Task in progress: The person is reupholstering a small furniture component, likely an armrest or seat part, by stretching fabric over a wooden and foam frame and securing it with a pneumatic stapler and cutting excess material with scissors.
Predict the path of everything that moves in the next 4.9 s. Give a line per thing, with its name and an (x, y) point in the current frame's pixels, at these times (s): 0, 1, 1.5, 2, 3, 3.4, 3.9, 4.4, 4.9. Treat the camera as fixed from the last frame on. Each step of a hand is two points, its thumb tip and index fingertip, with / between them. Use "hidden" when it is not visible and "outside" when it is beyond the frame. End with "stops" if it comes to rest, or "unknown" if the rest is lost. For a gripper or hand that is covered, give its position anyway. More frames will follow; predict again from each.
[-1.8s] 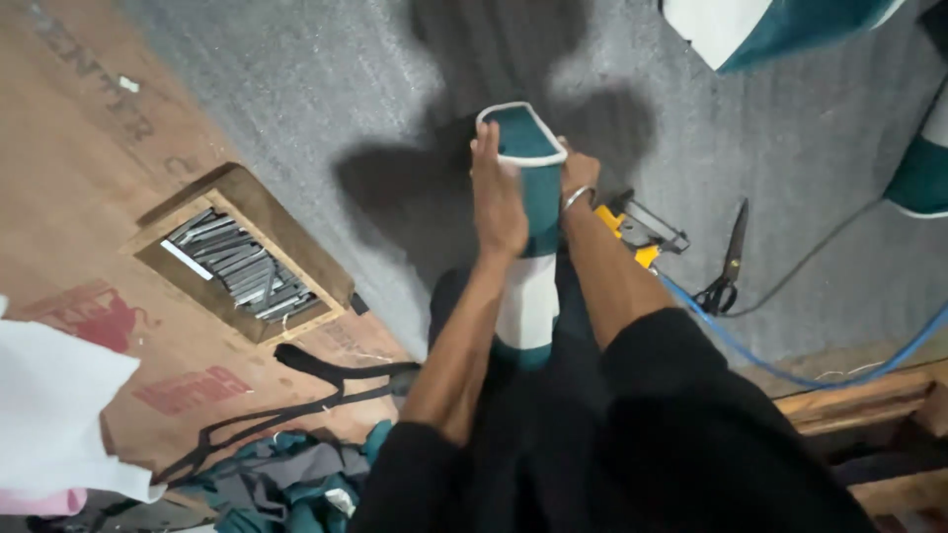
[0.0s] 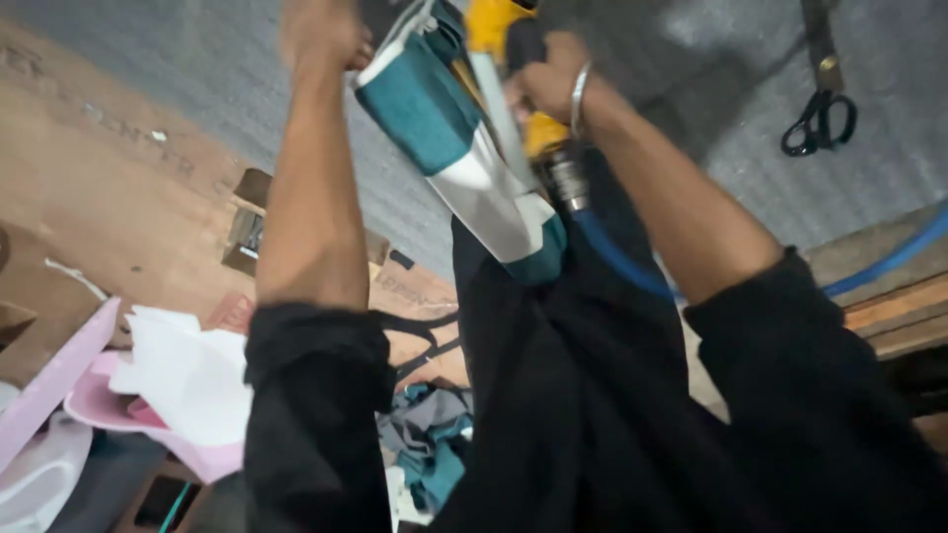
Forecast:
teal and white upholstered wooden panel: hidden (460, 139) (446, 109) (452, 127) (431, 162) (441, 159) (415, 150) (434, 154) (479, 181)
yellow pneumatic stapler with blue hose: (515, 74) (613, 55) (613, 55) hidden hidden (632, 68) (623, 107) (615, 143) (600, 127)
right hand: (521, 86)/(529, 72) (512, 91)/(524, 129) (493, 81)/(495, 94) unknown

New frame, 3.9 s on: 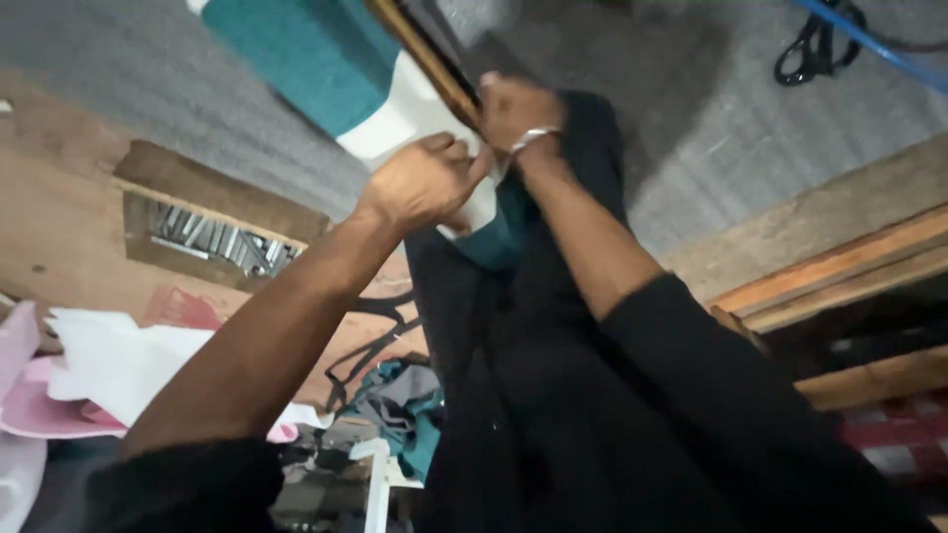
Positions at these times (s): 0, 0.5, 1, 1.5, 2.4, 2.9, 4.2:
teal and white upholstered wooden panel: (378, 104) (408, 103) (472, 135) (477, 98) (440, 95) (400, 69) (461, 110)
yellow pneumatic stapler with blue hose: (638, 30) (629, 79) (613, 57) outside outside hidden outside
left hand: (468, 231)/(491, 148) (485, 222)/(478, 83) (489, 158)/(468, 18) unknown
right hand: (497, 77)/(510, 91) (639, 73)/(632, 85) (594, 92)/(610, 50) (510, 126)/(517, 130) (513, 87)/(518, 82) unknown

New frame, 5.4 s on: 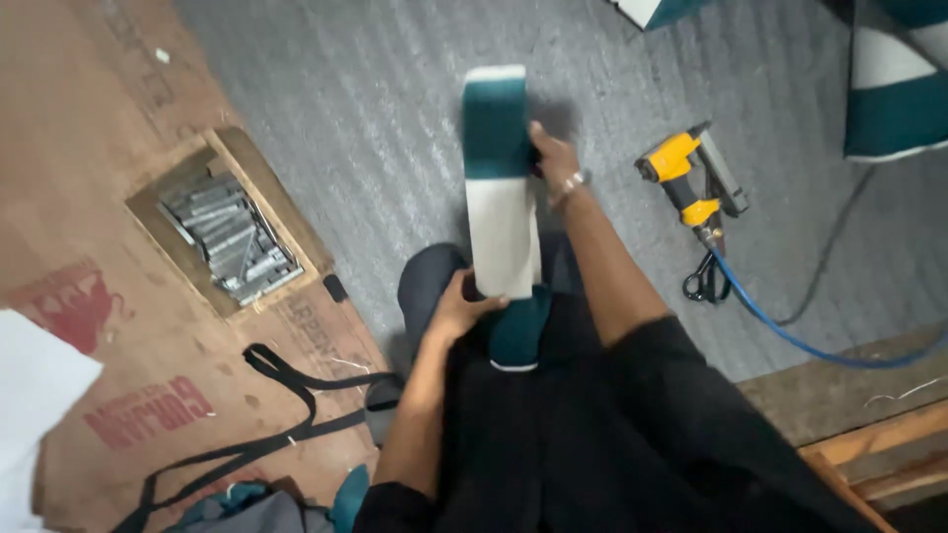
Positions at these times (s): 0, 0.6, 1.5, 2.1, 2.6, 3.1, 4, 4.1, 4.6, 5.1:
teal and white upholstered wooden panel: (501, 215) (502, 238) (531, 211) (502, 190) (501, 218) (525, 225) (634, 215) (652, 196) (633, 238) (610, 290)
yellow pneumatic stapler with blue hose: (689, 178) (689, 178) (647, 232) (555, 217) (572, 182) (695, 190) hidden hidden hidden (691, 340)
left hand: (500, 295)/(475, 268) (509, 140)/(505, 126) (519, 157)/(495, 121) (514, 148)/(488, 109) (495, 93)/(478, 113) (486, 216)/(502, 221) (562, 227)/(574, 210) (520, 226)/(528, 202) (412, 313)/(390, 272) (442, 353)/(444, 280)
right hand: (532, 137)/(524, 150) (515, 181)/(511, 190) (652, 223)/(676, 224) (570, 224)/(562, 213) (574, 190)/(573, 191) (574, 226)/(571, 238) (447, 232)/(446, 236) (421, 263)/(420, 267) (433, 364)/(436, 370) (523, 323)/(521, 335)

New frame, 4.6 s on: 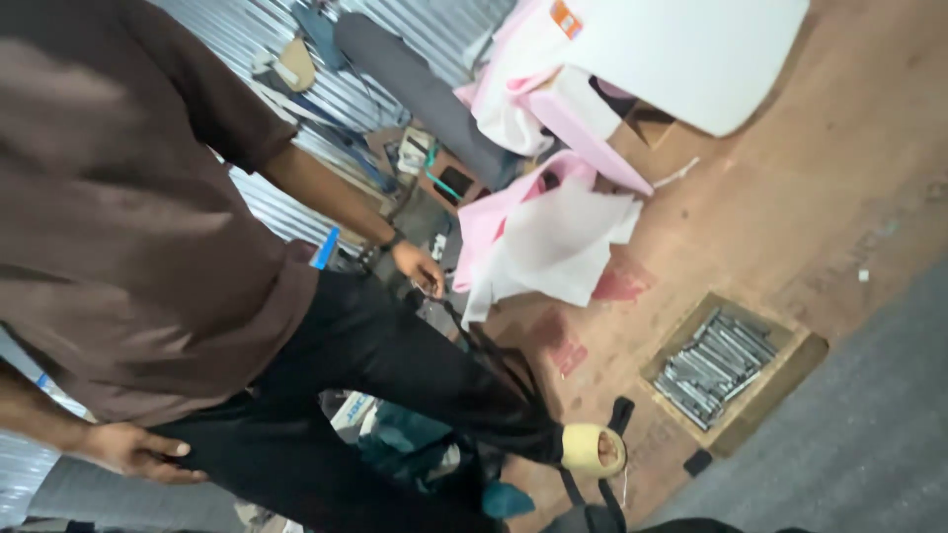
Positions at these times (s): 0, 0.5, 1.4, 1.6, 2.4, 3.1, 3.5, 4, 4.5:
teal and white upholstered wooden panel: outside (780, 506) (699, 363) (669, 379) (699, 425) (640, 393) (639, 410) (638, 407) (653, 433)
yellow pneumatic stapler with blue hose: hidden outside (669, 473) outside outside outside outside (647, 495) outside
left hand: (676, 280)/(722, 252) (650, 298)/(740, 291) (618, 357)/(751, 449) (603, 387)/(722, 345) (674, 376)/(682, 401) (595, 431)/(639, 369) (596, 431)/(629, 353) (592, 433)/(621, 357) (567, 468)/(606, 382)
right hand: (634, 293)/(625, 300) (678, 407)/(661, 406) (653, 479)/(652, 466) outside (668, 441)/(678, 456) outside outside (621, 520)/(642, 493) outside

